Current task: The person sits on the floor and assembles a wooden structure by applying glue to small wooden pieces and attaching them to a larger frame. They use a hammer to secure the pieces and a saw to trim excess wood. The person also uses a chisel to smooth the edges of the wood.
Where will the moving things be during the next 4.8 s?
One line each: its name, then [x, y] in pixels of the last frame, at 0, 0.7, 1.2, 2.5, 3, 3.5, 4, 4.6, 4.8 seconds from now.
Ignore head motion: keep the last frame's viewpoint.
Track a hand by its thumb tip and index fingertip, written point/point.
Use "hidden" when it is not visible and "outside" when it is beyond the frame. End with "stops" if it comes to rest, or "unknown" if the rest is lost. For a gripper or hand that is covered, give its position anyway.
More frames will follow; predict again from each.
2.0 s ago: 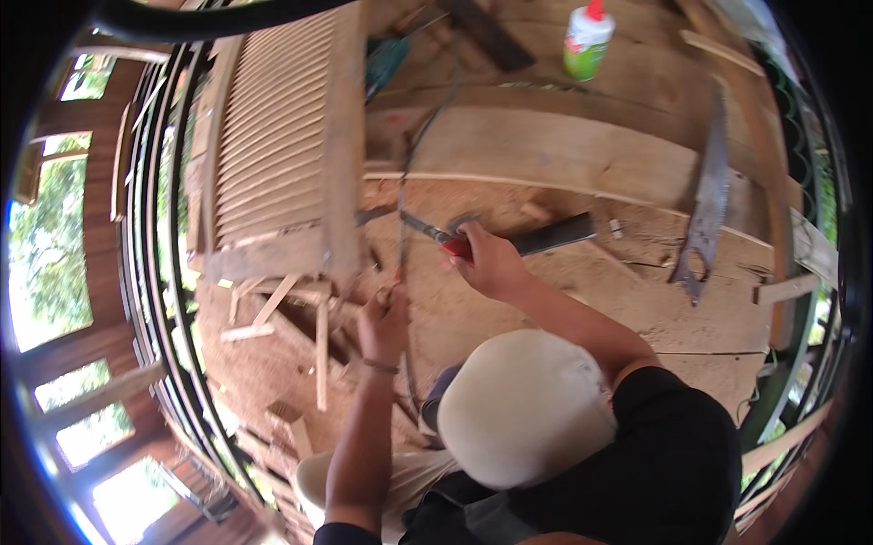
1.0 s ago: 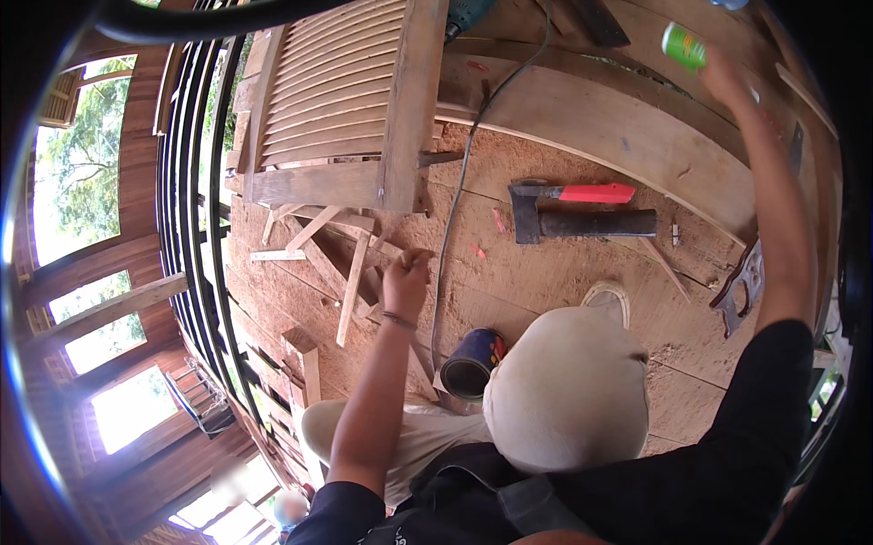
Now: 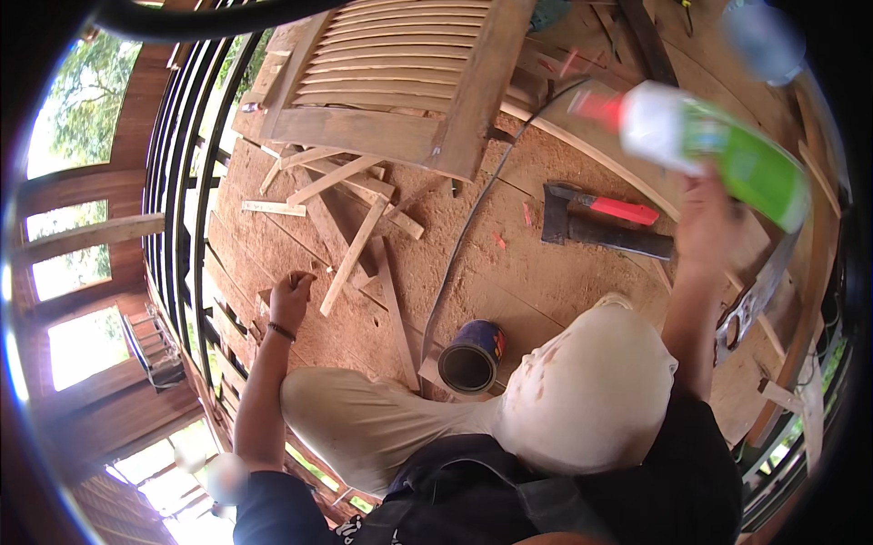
green and white glue bottle with red nozzle: [707, 150] [591, 152] [588, 154] [624, 166] [595, 153] stops
right hand: [702, 164]/[705, 142] [584, 165]/[609, 130] [577, 170]/[595, 137] [620, 174]/[639, 142] [584, 165]/[604, 130] [585, 162]/[605, 131] [583, 162]/[600, 134] [589, 159]/[594, 145] [587, 161]/[593, 148]

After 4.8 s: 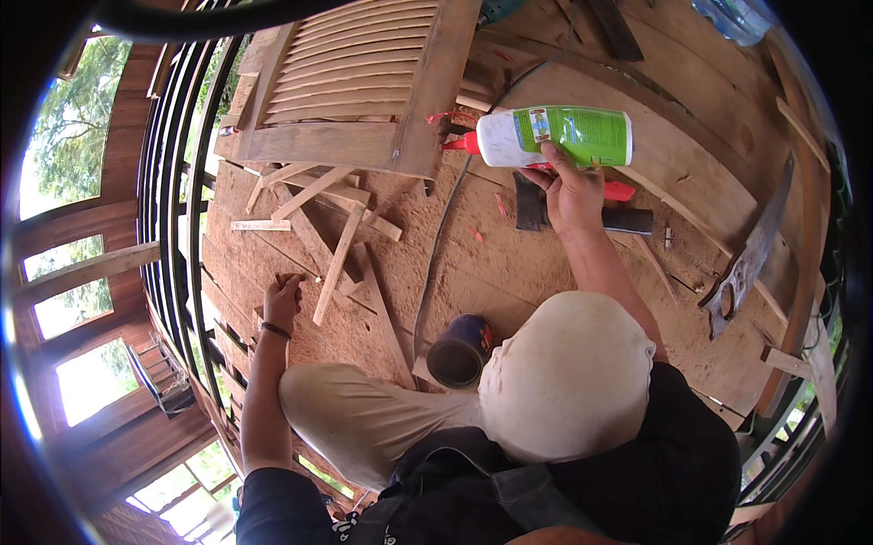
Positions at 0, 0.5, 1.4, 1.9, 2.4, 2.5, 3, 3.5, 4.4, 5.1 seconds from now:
green and white glue bottle with red nozzle: [551, 138] [603, 166] [681, 294] [704, 262] [717, 266] stops
open dark blue tin can: [460, 352] [460, 352] [454, 352] [469, 331] [474, 259] [474, 270] stops
short thin wooden stick: [281, 279] [327, 301] [436, 347] [451, 325] hidden hidden hidden hidden [326, 243] [339, 242]
left hand: [296, 276]/[303, 278] [305, 277]/[311, 280] [438, 362]/[436, 331] [452, 328]/[445, 312] [453, 256]/[452, 252] [439, 242]/[425, 243] [367, 212]/[366, 215] [356, 208]/[361, 216] [346, 244]/[355, 243] [360, 243]/[368, 242]
right hand: [547, 145]/[552, 131] [609, 159]/[622, 127] [698, 292]/[686, 280] [728, 265]/[714, 261] [729, 263]/[721, 254] [695, 252]/[690, 247] [493, 246]/[483, 244] [491, 247]/[487, 243] [471, 192]/[473, 195] [448, 170]/[446, 158]

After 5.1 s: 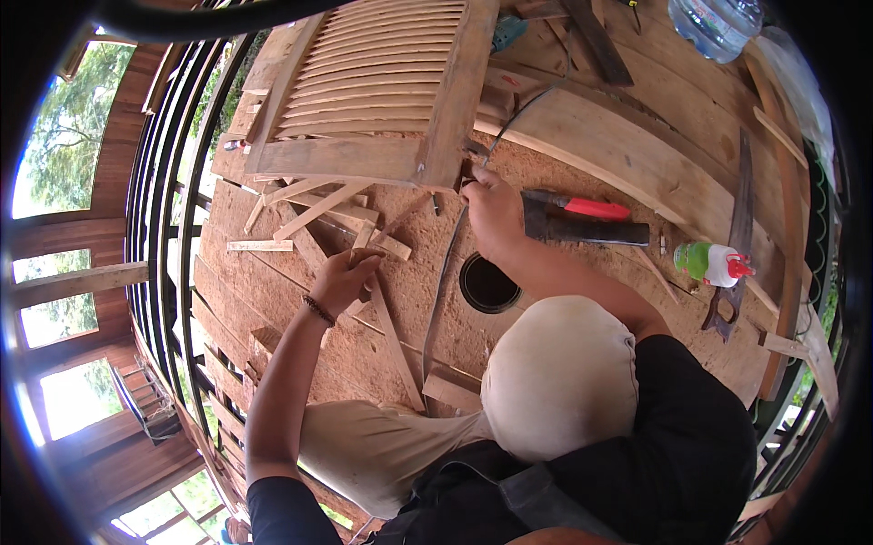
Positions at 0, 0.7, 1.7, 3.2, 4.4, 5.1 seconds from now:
right hand: [464, 186]/[460, 175] [460, 216]/[468, 168] [452, 218]/[464, 164] [465, 204]/[471, 160] [466, 211]/[464, 172] [513, 204]/[509, 209]

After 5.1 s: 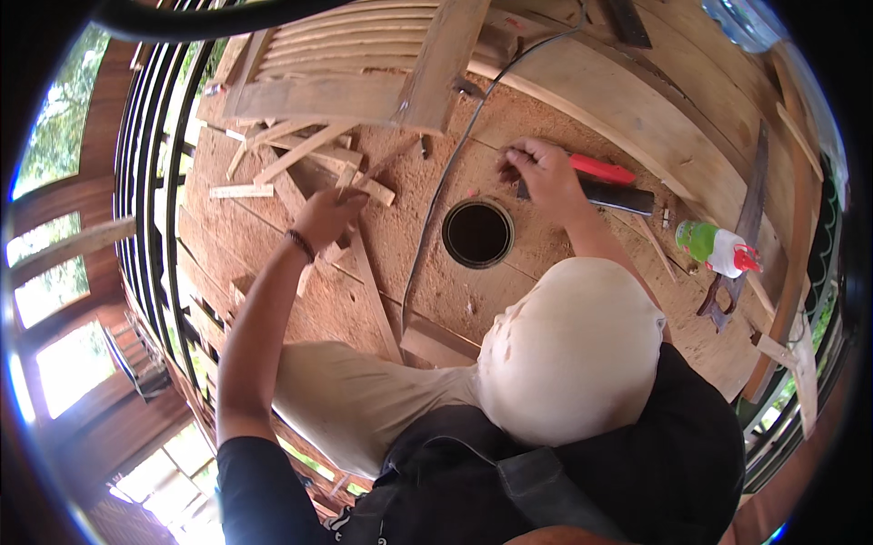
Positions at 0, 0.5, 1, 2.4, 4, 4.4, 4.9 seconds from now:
short thin wooden stick: [342, 193] [368, 189] [367, 188] [378, 200] [378, 198] [374, 188] [355, 170]
left hand: [360, 198]/[363, 198] [384, 201]/[383, 201] [384, 202]/[384, 201] [402, 210]/[403, 206] [405, 206]/[404, 208] [400, 198]/[403, 197] [380, 179]/[378, 184]
right hand: [508, 154]/[503, 159] [532, 171]/[539, 189] [503, 196]/[507, 193] [455, 173]/[452, 170] [433, 142]/[451, 119] [442, 140]/[455, 118] [457, 136]/[462, 104]

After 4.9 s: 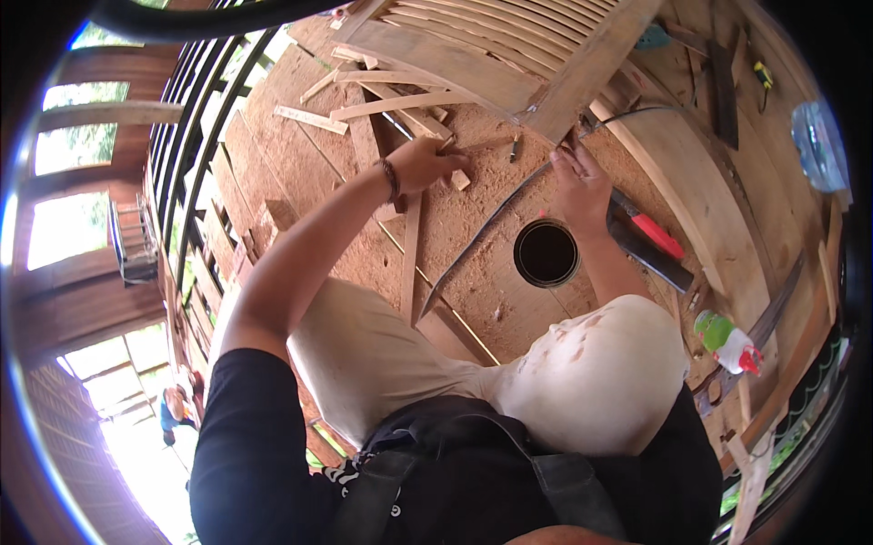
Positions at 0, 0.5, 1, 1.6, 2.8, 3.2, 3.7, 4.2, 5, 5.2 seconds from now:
short thin wooden stick: [445, 146] [431, 152] [419, 158] hidden [546, 175] [550, 164] [560, 152] [555, 153] [630, 248] [641, 335]
left hand: [467, 164]/[460, 168] [459, 166]/[452, 166] [432, 175]/[434, 175] [466, 163]/[464, 163] [553, 180]/[561, 188] [552, 173]/[564, 172] [497, 107]/[507, 122] [500, 112]/[503, 121] [510, 160]/[519, 176] [557, 187]/[558, 196]
right hand: [553, 156]/[566, 130] [545, 169]/[561, 134] [529, 176]/[551, 138] [559, 177]/[560, 175] [562, 204]/[571, 188] [563, 194]/[564, 187] [568, 166]/[571, 164] [552, 163]/[558, 159] [634, 277]/[629, 278] [640, 353]/[639, 356]

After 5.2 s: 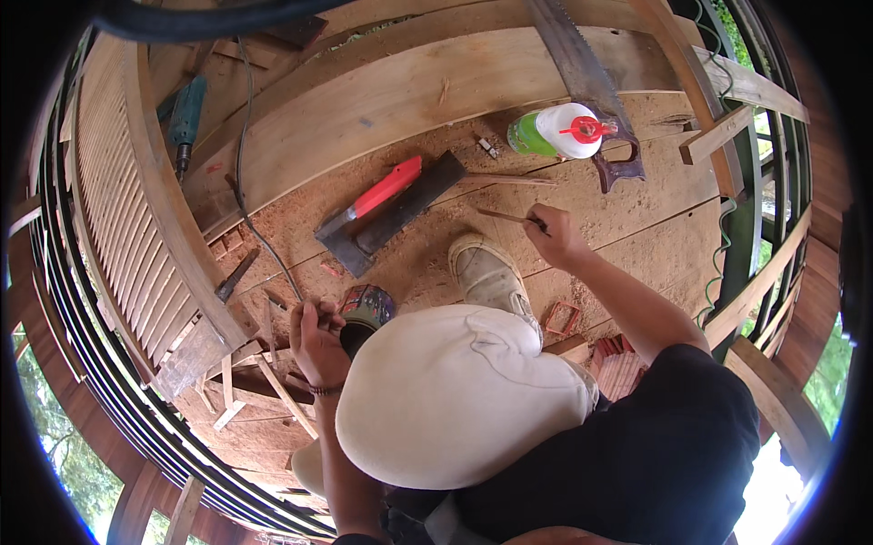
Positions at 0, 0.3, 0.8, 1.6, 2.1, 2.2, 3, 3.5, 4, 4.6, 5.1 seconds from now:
short thin wooden stick: [507, 217] [494, 178] hidden hidden hidden hidden hidden hidden hidden hidden hidden
long wooden strip: hidden hidden hidden [336, 246] [331, 238] [334, 241] [334, 248] [329, 251] [303, 265] [313, 262] [289, 281]
left hand: [299, 306]/[310, 300] [292, 290]/[301, 285] [277, 320]/[282, 316] [222, 338]/[235, 319] [223, 339]/[237, 320] [223, 340]/[237, 320] [213, 335]/[228, 316] [218, 330]/[230, 313] [229, 313]/[243, 298] [231, 306]/[246, 292] [229, 334]/[242, 310]
right hand: [526, 227]/[530, 227] [517, 195]/[517, 181] [574, 287]/[572, 280] [295, 283]/[291, 275] [295, 273]/[292, 265] [295, 281]/[292, 273] [328, 231]/[316, 246] [321, 244]/[321, 261] [312, 274]/[307, 257] [321, 259]/[327, 239] [296, 284]/[289, 267]

